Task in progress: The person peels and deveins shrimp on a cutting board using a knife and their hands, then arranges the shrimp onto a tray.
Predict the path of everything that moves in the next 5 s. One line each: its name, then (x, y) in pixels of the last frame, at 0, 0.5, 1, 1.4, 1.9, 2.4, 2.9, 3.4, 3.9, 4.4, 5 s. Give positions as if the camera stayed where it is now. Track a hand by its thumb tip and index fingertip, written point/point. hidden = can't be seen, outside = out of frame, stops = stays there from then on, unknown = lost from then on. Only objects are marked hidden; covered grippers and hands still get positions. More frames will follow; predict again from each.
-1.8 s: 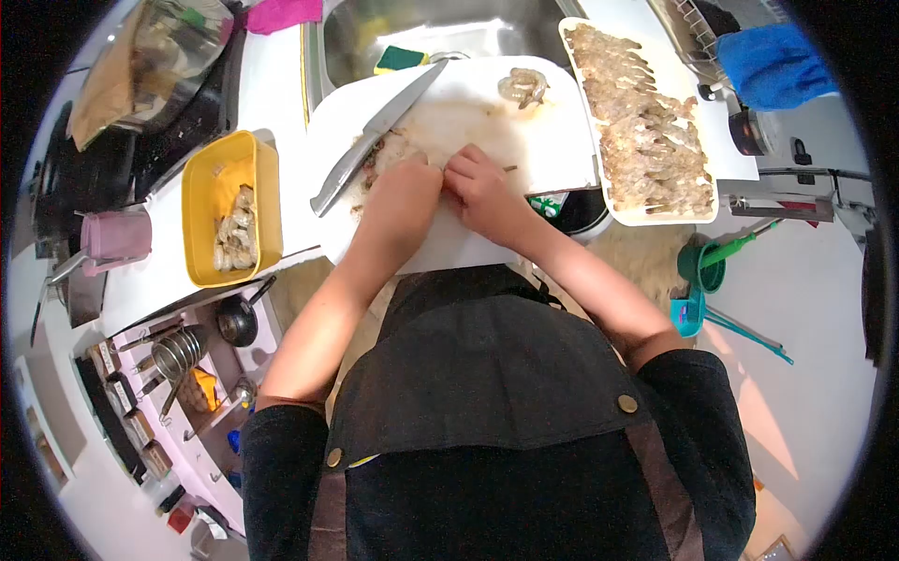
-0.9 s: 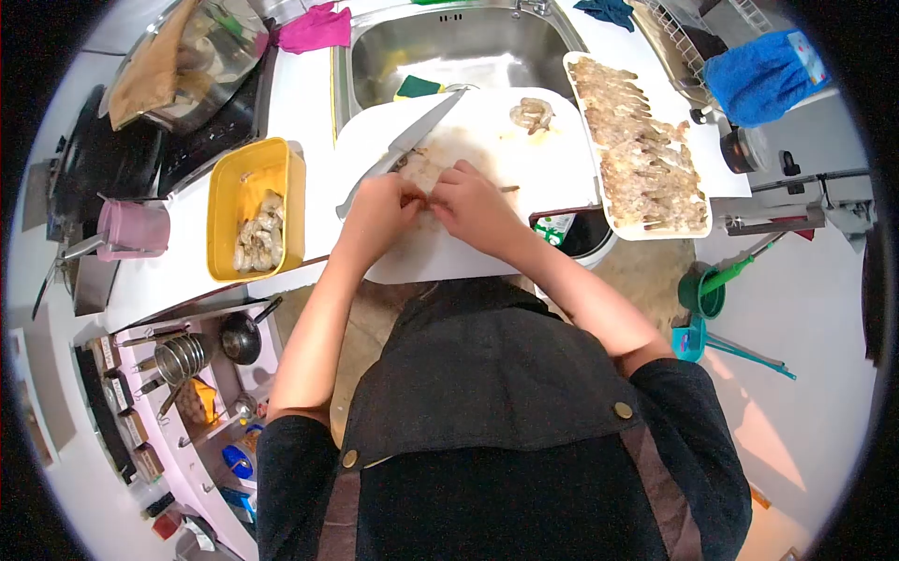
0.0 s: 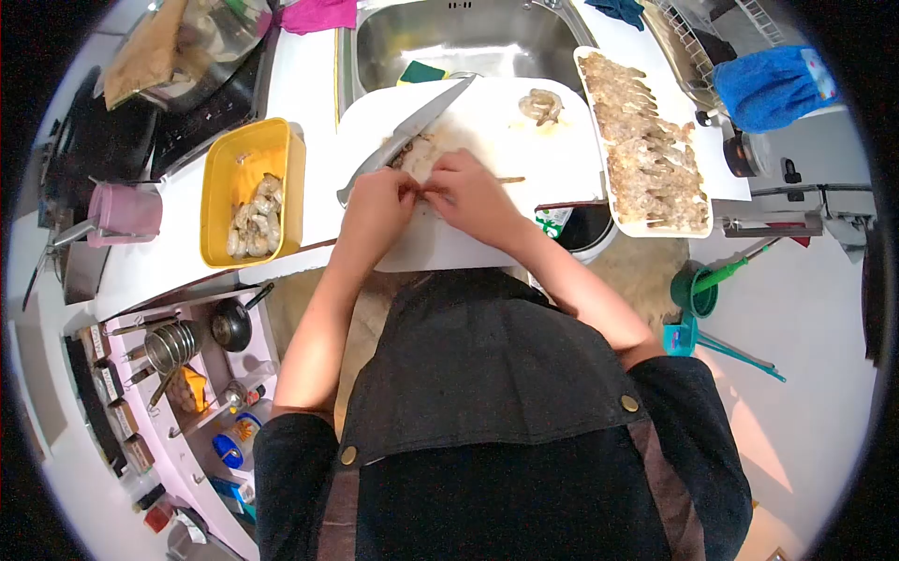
raw shrimp: (423, 192) (465, 182) (467, 180) (477, 180) (493, 183) (509, 191) (474, 169) (425, 143) (666, 117) (676, 115) (677, 113)
left hand: (410, 192)/(415, 186) (455, 182)/(456, 185) (459, 178)/(458, 173) (466, 177)/(462, 180) (480, 184)/(478, 186) (493, 187)/(492, 189) (456, 182)/(463, 169) (408, 141)/(407, 129) (645, 110)/(651, 111) (665, 123)/(664, 120) (667, 132)/(664, 127)
right hand: (438, 194)/(431, 183) (474, 191)/(474, 185) (476, 187)/(475, 179) (485, 188)/(484, 183) (497, 192)/(496, 185) (517, 199)/(517, 195) (470, 179)/(476, 150) (430, 177)/(422, 174) (685, 125)/(676, 115) (687, 131)/(686, 124) (697, 151)/(692, 143)

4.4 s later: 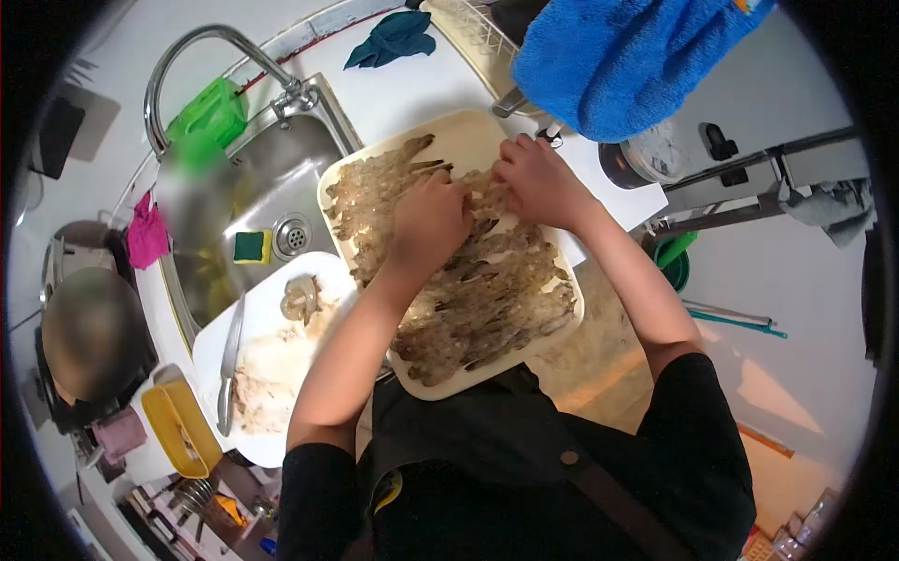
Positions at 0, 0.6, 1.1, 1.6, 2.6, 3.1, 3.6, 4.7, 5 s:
steel kitchen knife: (229, 367) (229, 367) (229, 367) (229, 367) (229, 367) (233, 360) (216, 372) (259, 429) (259, 423)
raw shrimp: (480, 184) (480, 180) (462, 183) (468, 193) (437, 218) hidden hidden hidden hidden
raw shrimp: (296, 303) (296, 303) (296, 303) (296, 303) (296, 303) (300, 295) (259, 348) (282, 401) (282, 398)
left hand: (461, 213)/(460, 207) (452, 243)/(450, 231) (425, 199)/(426, 190) (430, 207)/(425, 199) (398, 274)/(400, 249) (231, 424)/(212, 408) (216, 435)/(206, 414) (249, 470)/(243, 448) (251, 458)/(244, 433)
right hand: (511, 191)/(509, 179) (529, 220)/(518, 211) (497, 178)/(490, 167) (499, 182)/(494, 175) (463, 207)/(453, 198) (306, 282)/(303, 266) (273, 352)/(272, 344) (283, 406)/(280, 406) (282, 404)/(276, 401)

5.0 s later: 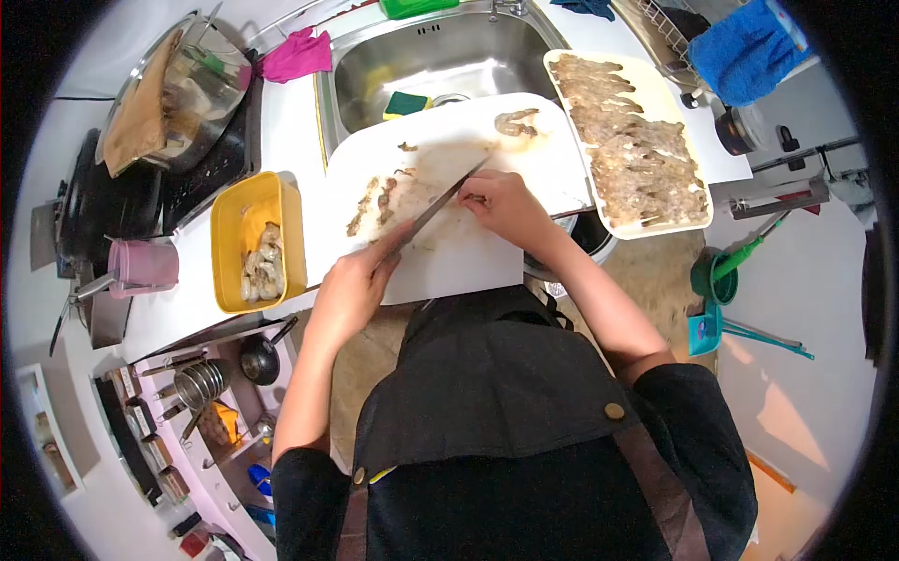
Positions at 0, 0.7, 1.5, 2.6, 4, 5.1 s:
steel kitchen knife: (419, 224) (405, 228) (388, 187) (397, 195) stops
raw shrimp: (471, 196) (454, 196) (455, 189) (472, 223) (436, 226) (423, 227)
left hand: (393, 261)/(402, 223) (386, 266)/(392, 229) (365, 236)/(380, 202) (457, 228)/(460, 220) (425, 229)/(428, 223) (406, 229)/(408, 223)
right hand: (469, 202)/(463, 197) (449, 203)/(451, 196) (480, 196)/(476, 186) (477, 230)/(480, 223) (442, 235)/(441, 227) (423, 233)/(418, 227)

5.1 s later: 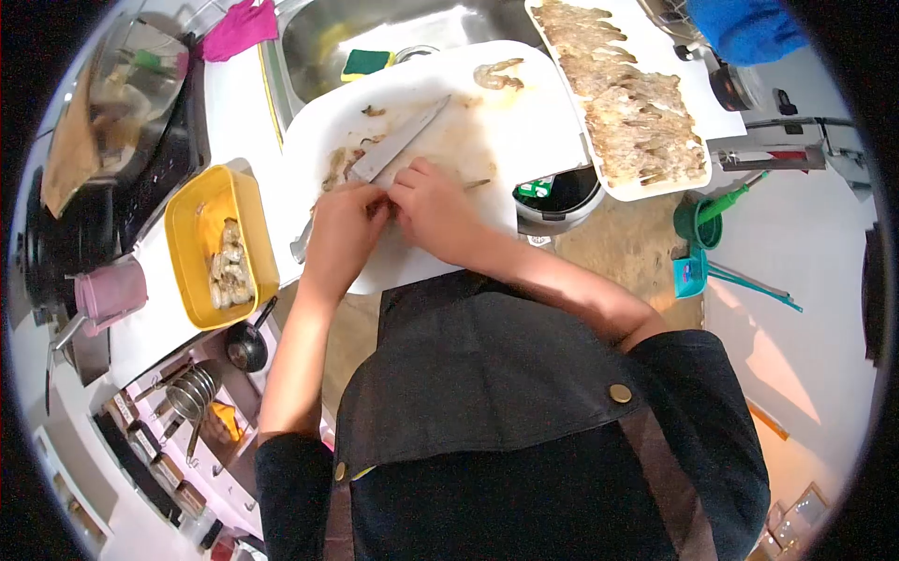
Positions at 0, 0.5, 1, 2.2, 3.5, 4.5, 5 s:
steel kitchen knife: (367, 168) (367, 168) (367, 168) (367, 168) (367, 168) (364, 172) (326, 185)
raw shrimp: (400, 202) (427, 197) (424, 194) (417, 179) (657, 62) hidden hidden
raw shrimp: (494, 76) (494, 76) (494, 76) (494, 76) (494, 76) (444, 114) (413, 141)
left hand: (382, 209)/(384, 201) (409, 203)/(417, 193) (412, 201)/(414, 197) (393, 196)/(395, 181) (637, 58)/(637, 54) (344, 216)/(337, 183) (309, 255)/(299, 229)
right hand: (402, 210)/(395, 203) (436, 204)/(433, 192) (434, 205)/(429, 192) (434, 168)/(427, 158) (679, 73)/(669, 63) (480, 80)/(477, 75) (418, 147)/(399, 134)

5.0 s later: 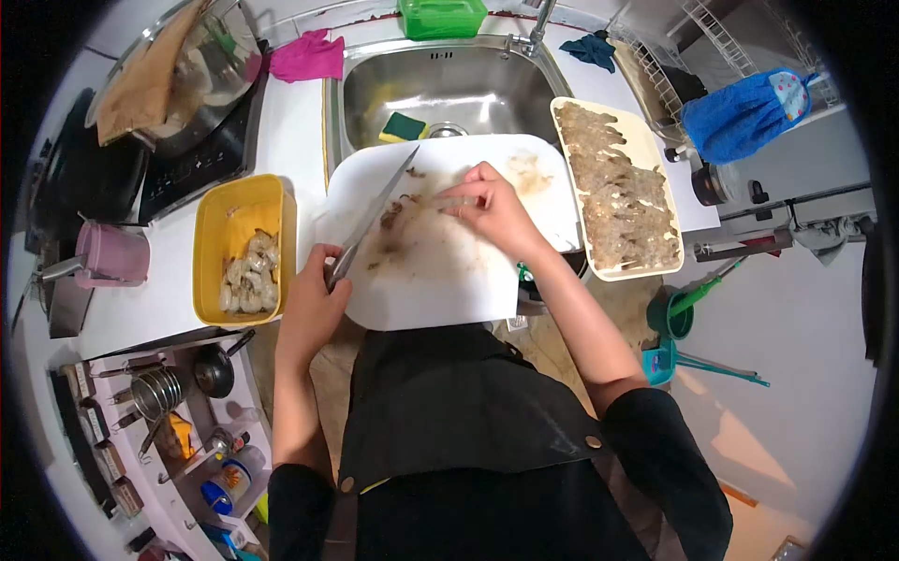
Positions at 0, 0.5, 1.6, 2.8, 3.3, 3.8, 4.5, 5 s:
steel kitchen knife: (365, 224) (380, 282) (412, 291) (374, 267) (427, 270) (408, 277) (417, 272) (434, 260)
raw shrimp: (449, 205) (461, 236) (478, 227) (470, 228) (464, 241) (470, 230) (474, 231) (479, 230)
left hand: (341, 280)/(336, 255) (366, 326)/(373, 282) (400, 338)/(403, 291) (368, 322)/(362, 280) (409, 307)/(419, 261) (378, 324)/(393, 280) (392, 310)/(409, 267) (420, 288)/(432, 247)
right hand: (453, 210)/(441, 196) (485, 240)/(468, 235) (504, 230)/(492, 225) (487, 231)/(478, 224) (480, 240)/(467, 232) (486, 231)/(471, 225) stops

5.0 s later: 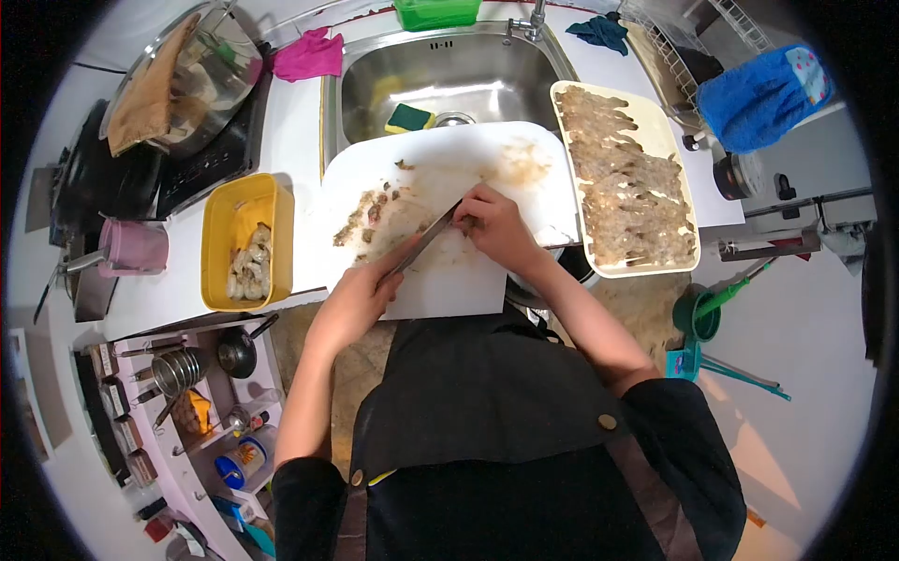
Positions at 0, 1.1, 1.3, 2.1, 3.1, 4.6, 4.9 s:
steel kitchen knife: (414, 252) (379, 223) stops
raw shrimp: (465, 222) (470, 248) (476, 243) (448, 245) (413, 250) (413, 251) (406, 251)
left hand: (397, 280)/(411, 239) (450, 260)/(455, 251) (468, 250)/(470, 241) (438, 246)/(443, 238) (407, 253)/(406, 243) (404, 254)/(407, 246) (395, 256)/(399, 247)
right hand: (466, 224)/(460, 218) (488, 244)/(488, 238) (487, 247)/(487, 239) (461, 251)/(461, 242) (418, 254)/(414, 251) (417, 255)/(413, 248) (415, 256)/(406, 248)

